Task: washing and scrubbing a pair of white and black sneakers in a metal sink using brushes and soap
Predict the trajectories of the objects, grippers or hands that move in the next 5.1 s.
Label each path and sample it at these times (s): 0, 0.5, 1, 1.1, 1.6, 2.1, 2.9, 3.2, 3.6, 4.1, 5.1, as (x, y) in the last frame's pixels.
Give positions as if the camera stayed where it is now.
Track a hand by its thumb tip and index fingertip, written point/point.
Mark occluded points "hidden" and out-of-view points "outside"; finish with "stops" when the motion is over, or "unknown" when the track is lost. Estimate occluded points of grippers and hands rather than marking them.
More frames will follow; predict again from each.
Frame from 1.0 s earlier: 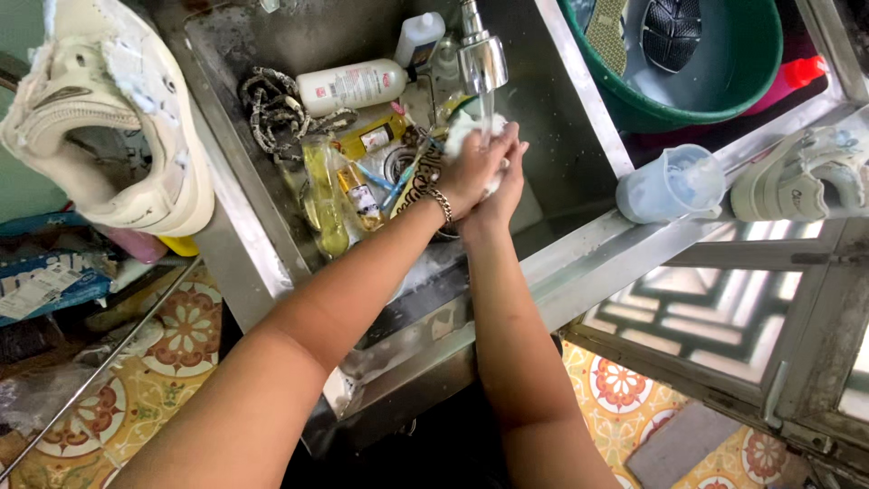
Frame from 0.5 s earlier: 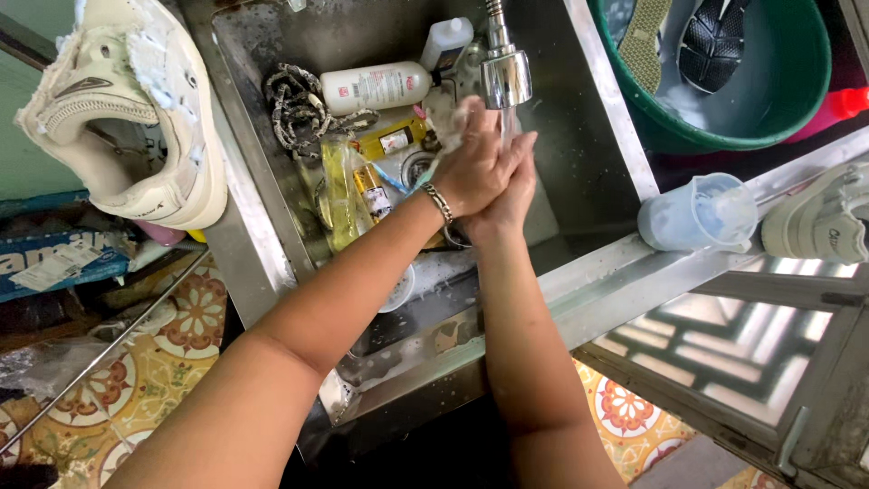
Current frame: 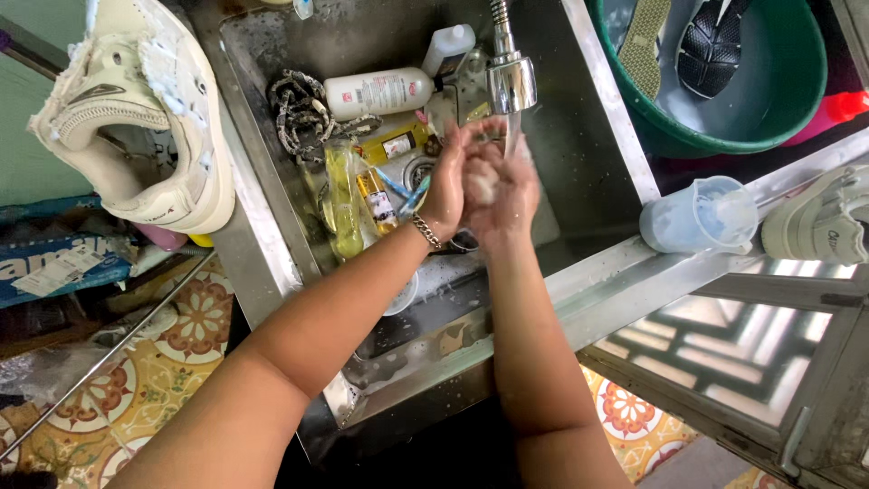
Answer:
bunch of white shoelaces: (481, 179) (490, 175) (513, 172) (518, 166) hidden hidden (489, 164) hidden hidden hidden (476, 190)
white, grey and black sneaker: (433, 195) (433, 195) (433, 195) (433, 195) (433, 195) (433, 195) (433, 195) (470, 211) (471, 199) (419, 276) (343, 200)
left hand: (459, 127)/(499, 127) (453, 136)/(483, 144) (527, 173)/(531, 134) (532, 174)/(536, 137) (533, 152)/(526, 159) (476, 116)/(467, 76) (459, 219)/(454, 208) (452, 202)/(459, 191) (421, 185)/(432, 160) (427, 207)/(426, 162) (422, 131)/(424, 154)
right hand: (510, 144)/(502, 137) (531, 141)/(499, 148) (523, 163)/(520, 143) (522, 163)/(529, 136) (550, 152)/(522, 132) (518, 150)/(520, 118) (516, 143)/(491, 119) (547, 132)/(520, 124) (502, 139)/(514, 145) (479, 162)/(481, 169) (471, 182)/(472, 161)

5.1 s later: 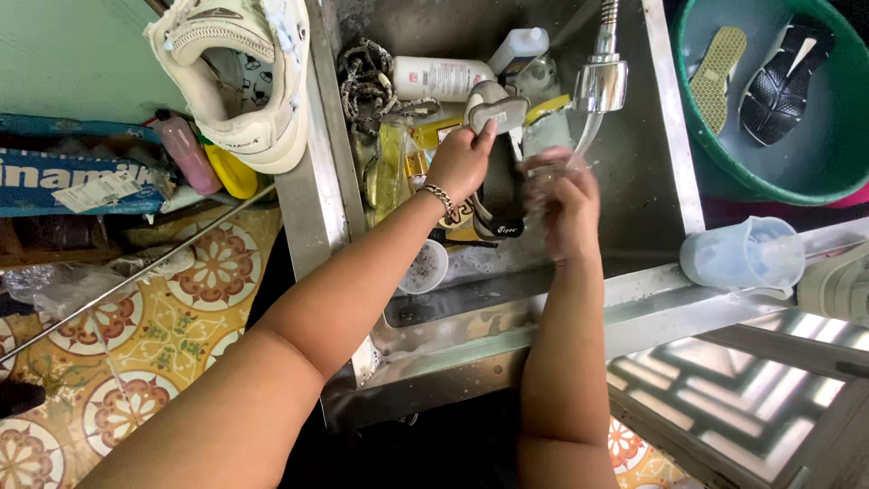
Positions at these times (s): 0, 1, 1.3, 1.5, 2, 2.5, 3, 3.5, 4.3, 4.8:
white, grey and black sneaker: (496, 156) (597, 102) (575, 112) (538, 126) (585, 162) (590, 158) (649, 191) (657, 170) (691, 156) (679, 133)
left hand: (495, 125)/(487, 148) (509, 152)/(493, 168) (506, 138)/(496, 150) (504, 129)/(498, 142) (520, 161)/(514, 181) (538, 151)/(522, 183) (603, 160)/(589, 149) (588, 164)/(597, 166) (496, 188)/(559, 201) (516, 185)/(569, 145)
right hand: (536, 182)/(542, 162) (492, 194)/(496, 153) (512, 169)/(504, 140) (520, 154)/(536, 145) (528, 178)/(567, 130) (565, 151)/(615, 110) (550, 180)/(551, 177) (550, 170)/(557, 164) (571, 187)/(599, 133) (546, 176)/(576, 143)

